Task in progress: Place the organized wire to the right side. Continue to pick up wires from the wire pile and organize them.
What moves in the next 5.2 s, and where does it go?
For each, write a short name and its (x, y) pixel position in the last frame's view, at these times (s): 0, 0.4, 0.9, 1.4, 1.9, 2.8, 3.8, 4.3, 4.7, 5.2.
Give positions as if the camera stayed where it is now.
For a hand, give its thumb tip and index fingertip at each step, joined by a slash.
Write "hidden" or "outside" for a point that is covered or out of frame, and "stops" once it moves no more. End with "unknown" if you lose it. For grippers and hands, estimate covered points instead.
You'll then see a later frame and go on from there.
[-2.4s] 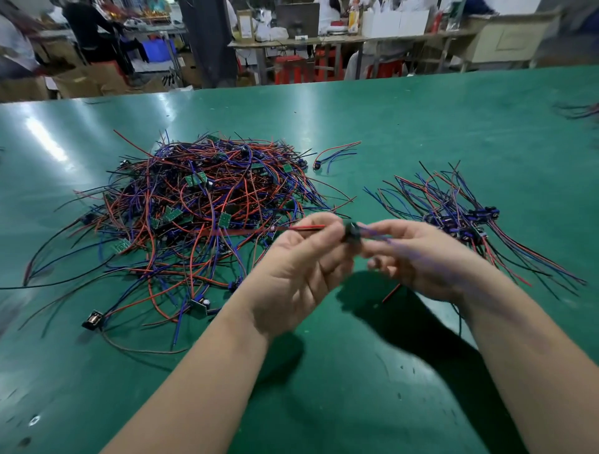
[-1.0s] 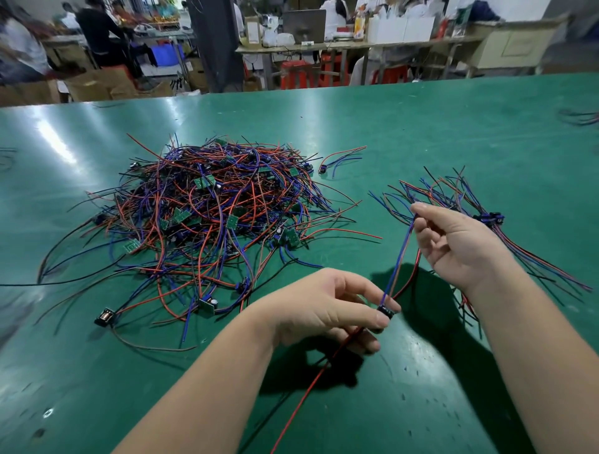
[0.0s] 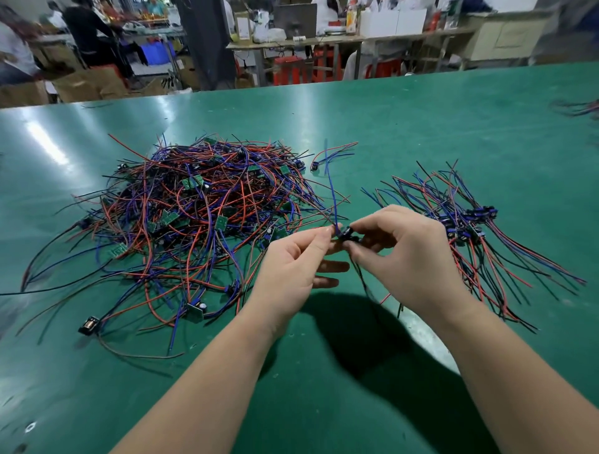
small circuit board with colored wires: (344, 234) (471, 201) (460, 232) hidden hidden hidden hidden hidden hidden hidden
small circuit board with colored wires: hidden (267, 234) (261, 236) (278, 209) (385, 219) (367, 94) (330, 153) stops
small circuit board with colored wires: hidden hidden (305, 236) (305, 236) (305, 236) (301, 233) (352, 184) (367, 200) (364, 211) (323, 258)
left hand: (329, 230)/(347, 229) (298, 264)/(280, 235) (258, 263)/(273, 237) (280, 232)/(275, 208) (363, 285)/(371, 261) (302, 245)/(309, 238) (293, 249)/(297, 240) (312, 226)/(322, 236) (330, 234)/(338, 237) (306, 221)/(308, 218)
right hand: (345, 244)/(349, 227) (470, 205)/(466, 195) (462, 235)/(460, 229) (456, 208)/(452, 199) (394, 197)/(375, 200) (374, 69)/(377, 70) (352, 189)/(349, 175) (371, 198)/(357, 203) (368, 209)/(348, 211) (319, 252)/(307, 251)

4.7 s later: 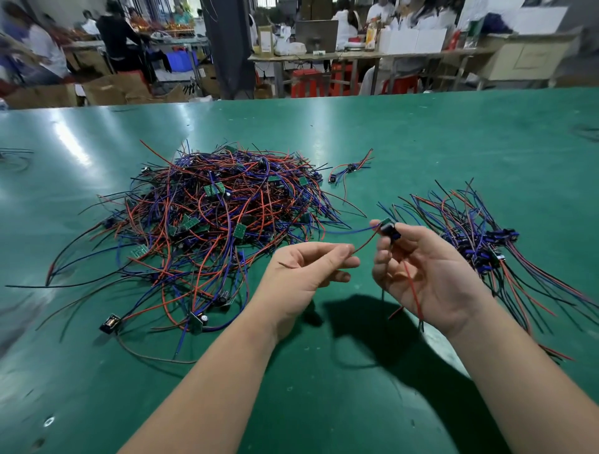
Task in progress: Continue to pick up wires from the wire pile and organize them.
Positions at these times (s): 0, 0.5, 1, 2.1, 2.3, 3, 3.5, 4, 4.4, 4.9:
small circuit board with colored wires: (388, 229) (346, 274) (354, 279) (353, 249) (337, 243) (365, 247) (356, 264) (359, 276) (378, 311) (361, 295)
left hand: (352, 250)/(358, 253) (329, 235)/(331, 232) (365, 262)/(361, 274) (352, 239)/(352, 238) (347, 238)/(322, 237) (327, 273)/(351, 271) (352, 246)/(331, 240) (367, 285)/(369, 279) (387, 327)/(384, 304) (376, 305)/(365, 294)
right hand: (390, 227)/(370, 228) (339, 267)/(326, 265) (346, 268)/(348, 266) (365, 266)/(363, 255) (348, 269)/(335, 262) (378, 235)/(368, 244) (364, 263)/(362, 246) (353, 259)/(363, 262) (429, 218)/(444, 220) (409, 235)/(412, 261)

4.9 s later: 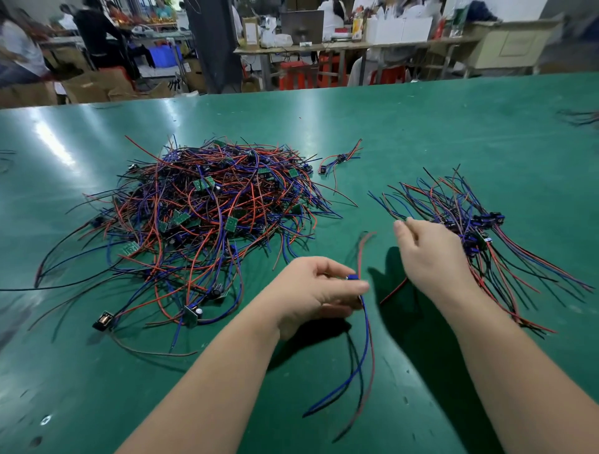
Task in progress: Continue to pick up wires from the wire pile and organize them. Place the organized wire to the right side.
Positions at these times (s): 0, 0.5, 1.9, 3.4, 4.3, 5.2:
small circuit board with colored wires: (353, 280) (363, 240) hidden hidden hidden hidden
small circuit board with colored wires: hidden hidden hidden (301, 297) (365, 254) (361, 275)
left hand: (369, 290)/(358, 279) (326, 232)/(342, 248) (305, 228)/(313, 219) (298, 198)/(282, 184) (368, 255)/(355, 251) (371, 274)/(368, 271)
right hand: (398, 221)/(403, 246) (363, 247)/(358, 233) (370, 221)/(369, 219) (313, 270)/(308, 254) (382, 210)/(379, 205) (366, 232)/(364, 233)

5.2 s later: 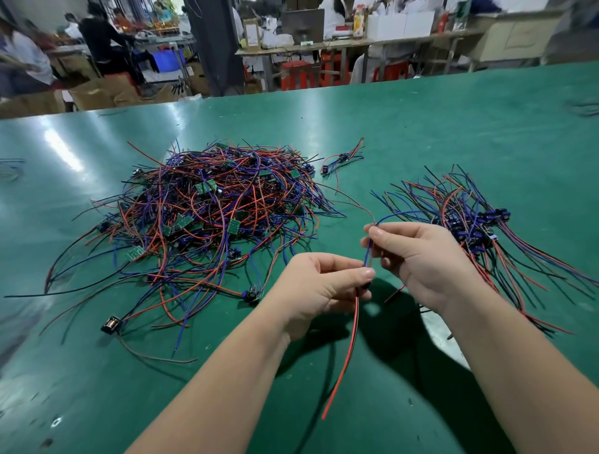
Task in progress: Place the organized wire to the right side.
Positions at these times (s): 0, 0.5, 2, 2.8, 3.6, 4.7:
small circuit board with colored wires: (363, 276) (359, 271) (384, 333) (374, 246) (371, 286) (348, 249)
left hand: (373, 275)/(370, 271) (368, 273)/(355, 248) (393, 330)/(415, 310) (360, 261)/(360, 253) (392, 288)/(375, 285) (341, 240)/(342, 242)
right hand: (367, 232)/(365, 233) (347, 257)/(358, 271) (416, 198)/(420, 188) (376, 229)/(367, 226) (451, 194)/(439, 194) (337, 258)/(344, 252)

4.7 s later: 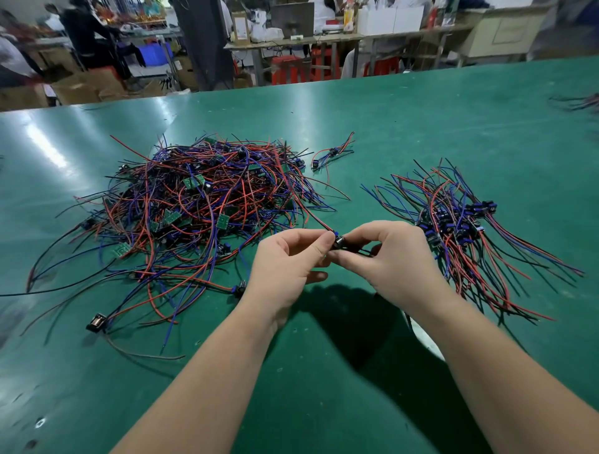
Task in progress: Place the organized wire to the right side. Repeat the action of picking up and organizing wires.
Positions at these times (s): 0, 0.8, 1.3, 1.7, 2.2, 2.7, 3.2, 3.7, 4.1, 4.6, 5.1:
small circuit board with colored wires: (338, 242) (449, 231) hidden hidden hidden hidden hidden hidden hidden hidden hidden
small circuit board with colored wires: (240, 290) (244, 275) (247, 266) (307, 248) (335, 260) (332, 274) (345, 261) (349, 276) (365, 297) (362, 304) (352, 319)
left hand: (330, 233)/(332, 235) (275, 247)/(256, 233) (270, 226)/(264, 237) (279, 197)/(293, 211) (312, 223)/(310, 205) (323, 225)/(324, 188) (353, 251)/(345, 258) (361, 279)/(358, 276) (372, 291)/(377, 291) (370, 301)/(380, 298) (364, 314)/(379, 307)
right hand: (326, 251)/(334, 245) (448, 239)/(452, 229) (398, 221)/(387, 214) (333, 247)/(326, 236) (334, 264)/(328, 258) (323, 268)/(322, 263) (340, 242)/(342, 245) (349, 235)/(353, 234) (383, 204)/(375, 220) (383, 224)/(382, 224) (392, 201)/(399, 203)

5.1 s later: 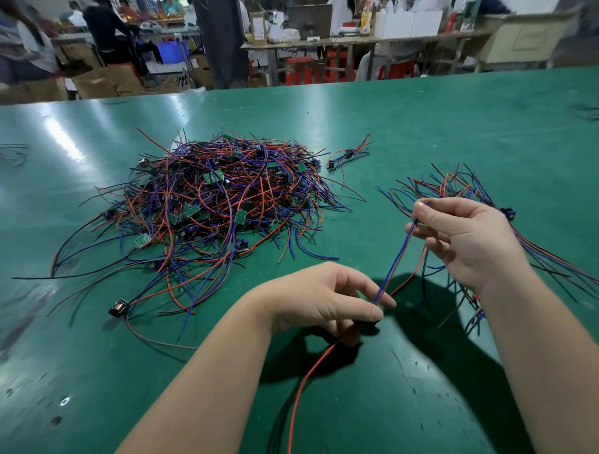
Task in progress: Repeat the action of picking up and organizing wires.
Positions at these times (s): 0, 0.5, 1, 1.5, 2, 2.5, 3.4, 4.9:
small circuit board with colored wires: (371, 316) (337, 223) (389, 239) (364, 256) (371, 313) (346, 265) (464, 228) hidden
small circuit board with colored wires: hidden hidden hidden hidden hidden hidden (243, 225) (379, 228)
left hand: (381, 313)/(396, 307) (349, 220)/(336, 222) (366, 249)/(370, 238) (371, 251)/(370, 251) (382, 317)/(379, 310) (358, 261)/(352, 257) (249, 244)/(250, 218) (374, 242)/(386, 243)
right hand: (413, 203)/(419, 205) (373, 264)/(369, 256) (390, 221)/(381, 204) (374, 227)/(374, 223) (405, 207)/(421, 212) (381, 222)/(390, 213) (459, 226)/(460, 228) (391, 214)/(378, 212)

